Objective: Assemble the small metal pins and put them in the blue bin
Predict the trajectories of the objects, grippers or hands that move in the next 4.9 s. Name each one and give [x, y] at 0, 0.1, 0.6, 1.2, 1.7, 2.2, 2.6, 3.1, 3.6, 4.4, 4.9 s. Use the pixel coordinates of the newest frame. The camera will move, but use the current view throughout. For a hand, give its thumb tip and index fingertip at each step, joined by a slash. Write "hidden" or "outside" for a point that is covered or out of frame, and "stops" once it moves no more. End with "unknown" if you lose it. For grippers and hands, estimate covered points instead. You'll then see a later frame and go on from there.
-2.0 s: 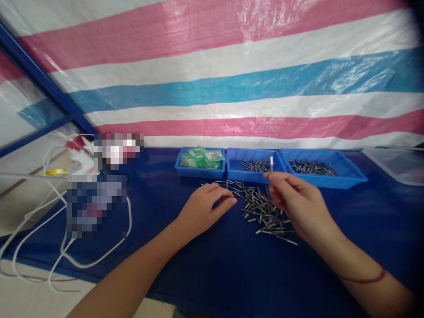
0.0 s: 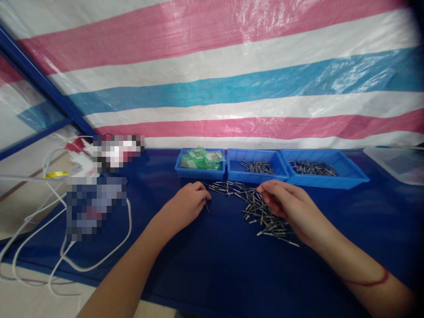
small metal pin: [207, 205] [211, 205] [239, 201] [243, 205] [241, 206] [289, 155] hidden hidden hidden hidden hidden
small metal pin: hidden hidden hidden hidden hidden hidden [235, 192] [236, 195] [235, 197] [245, 198] [243, 203]
left hand: [205, 200]/[212, 201] [206, 202]/[210, 203] [237, 205]/[238, 205] [246, 212]/[244, 211] [246, 212]/[241, 210] [238, 204]/[237, 191] [222, 194]/[227, 184] [231, 198]/[231, 195] [225, 197]/[230, 193] [241, 204]/[244, 199] [244, 208]/[242, 207]
right hand: [262, 185]/[257, 192] [262, 185]/[257, 193] [243, 204]/[241, 196] [245, 203]/[245, 207] [249, 205]/[243, 204] [290, 166]/[281, 168] [300, 165]/[289, 167] [259, 188]/[255, 193] [248, 206]/[240, 209] [250, 199]/[247, 200] [251, 204]/[245, 206]

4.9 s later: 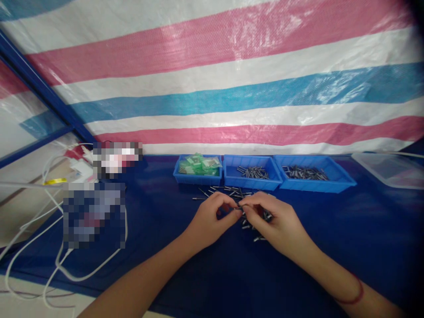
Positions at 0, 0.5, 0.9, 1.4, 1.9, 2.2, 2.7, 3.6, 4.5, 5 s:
pile of small metal pins: [248, 221] [248, 221] [248, 221] [248, 221] [248, 221] [248, 221] [248, 221] [248, 221] [248, 221] [253, 212]
small metal pin: [238, 208] [293, 158] hidden hidden hidden hidden hidden hidden hidden hidden
small metal pin: hidden [211, 221] [211, 221] [214, 219] [236, 206] [237, 205] [232, 205] hidden hidden hidden
small metal pin: hidden hidden hidden hidden hidden hidden hidden [215, 203] [228, 217] [232, 217]
left hand: [240, 213]/[238, 211] [220, 206]/[220, 201] [213, 216]/[214, 211] [215, 226]/[210, 224] [240, 208]/[234, 211] [245, 214]/[238, 212] [240, 210]/[232, 208] [218, 208]/[217, 202] [237, 228]/[233, 214] [234, 222]/[227, 192]
right hand: [246, 208]/[240, 211] [296, 166]/[292, 173] [291, 167]/[285, 175] [261, 185]/[258, 195] [237, 207]/[235, 208] [239, 207]/[237, 211] [243, 208]/[236, 207] [268, 182]/[262, 183] [248, 201]/[245, 200] [257, 246]/[254, 199]

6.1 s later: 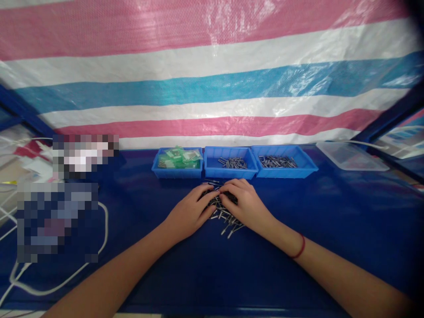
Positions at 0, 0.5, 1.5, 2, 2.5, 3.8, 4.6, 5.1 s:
pile of small metal pins: [224, 208] [225, 209] [223, 194] stops
small metal pin: hidden hidden [223, 194] [220, 194] [257, 157] hidden hidden hidden
left hand: [215, 207]/[222, 193] [216, 198]/[222, 193] [226, 197]/[226, 197] [226, 198]/[222, 196] [221, 197]/[221, 187] [223, 200]/[226, 197] [227, 201]/[226, 200] [223, 201]/[221, 188]
right hand: [222, 194]/[219, 194] [223, 205]/[222, 204] [227, 194]/[227, 195] [229, 194]/[226, 194] [255, 167]/[248, 170] [229, 199]/[226, 197] [230, 196]/[225, 195] [230, 196]/[229, 202]

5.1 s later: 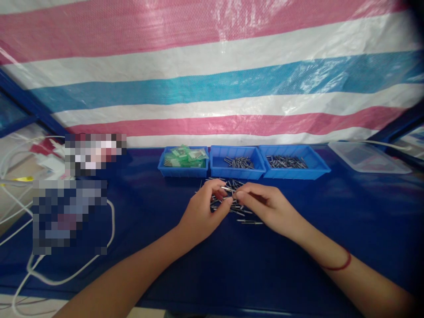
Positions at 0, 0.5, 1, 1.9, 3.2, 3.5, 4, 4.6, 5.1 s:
small metal pin: hidden hidden hidden hidden hidden [243, 212] [228, 197] [235, 194] [234, 197]
small metal pin: [250, 222] [251, 223] [254, 238] [254, 238] [250, 227] [252, 233] stops
left hand: [229, 201]/[227, 188] [243, 225]/[241, 220] [227, 196]/[228, 197] [236, 203]/[236, 199] [243, 227]/[241, 224] [236, 217]/[239, 214] [225, 196]/[234, 192] [229, 200]/[234, 193] [235, 204]/[238, 201]
right hand: [237, 197]/[235, 202] [288, 155]/[280, 163] [242, 195]/[237, 188] [238, 196]/[236, 197] [279, 158]/[269, 165] [270, 163]/[261, 172] [235, 207]/[227, 198] [239, 192]/[240, 197] [236, 197]/[236, 199]

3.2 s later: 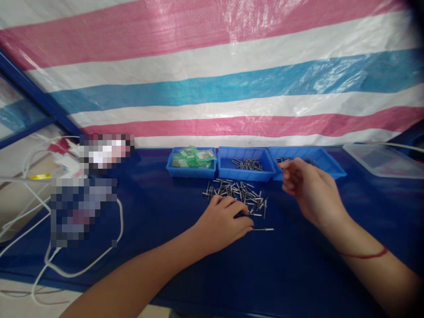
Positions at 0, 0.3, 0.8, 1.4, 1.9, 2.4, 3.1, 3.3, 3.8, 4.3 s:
small metal pin: hidden [252, 214] [238, 199] [245, 195] [244, 198] [237, 199] [311, 147] hidden hidden hidden
small metal pin: hidden hidden hidden hidden hidden hidden hidden [250, 214] [253, 215] [247, 202]
left hand: [252, 229]/[251, 226] [245, 219]/[249, 216] [235, 197]/[244, 193] [239, 201]/[244, 194] [245, 205]/[248, 203] [243, 203]/[239, 201] [252, 229]/[253, 221] [249, 229]/[251, 225] [245, 217]/[250, 214] [239, 206]/[257, 212]
right hand: [292, 159]/[280, 167] [282, 165]/[272, 174] [245, 209]/[237, 200] [249, 193]/[250, 198] [247, 198]/[247, 201] [248, 201]/[244, 198] [304, 154]/[299, 156] [310, 151]/[300, 156] [258, 191]/[252, 192] [243, 210]/[233, 214]

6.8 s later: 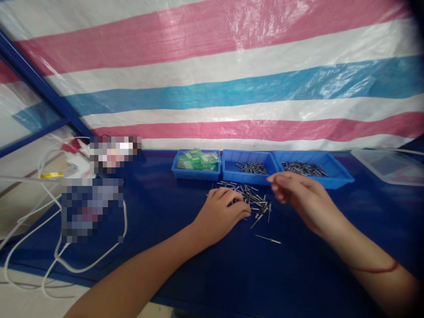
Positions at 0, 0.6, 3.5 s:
left hand: [249, 215]/[247, 213] [239, 199]/[242, 199] [239, 180]/[241, 185]
right hand: [275, 178]/[269, 181] [250, 202]/[247, 206] [262, 197]/[253, 189]

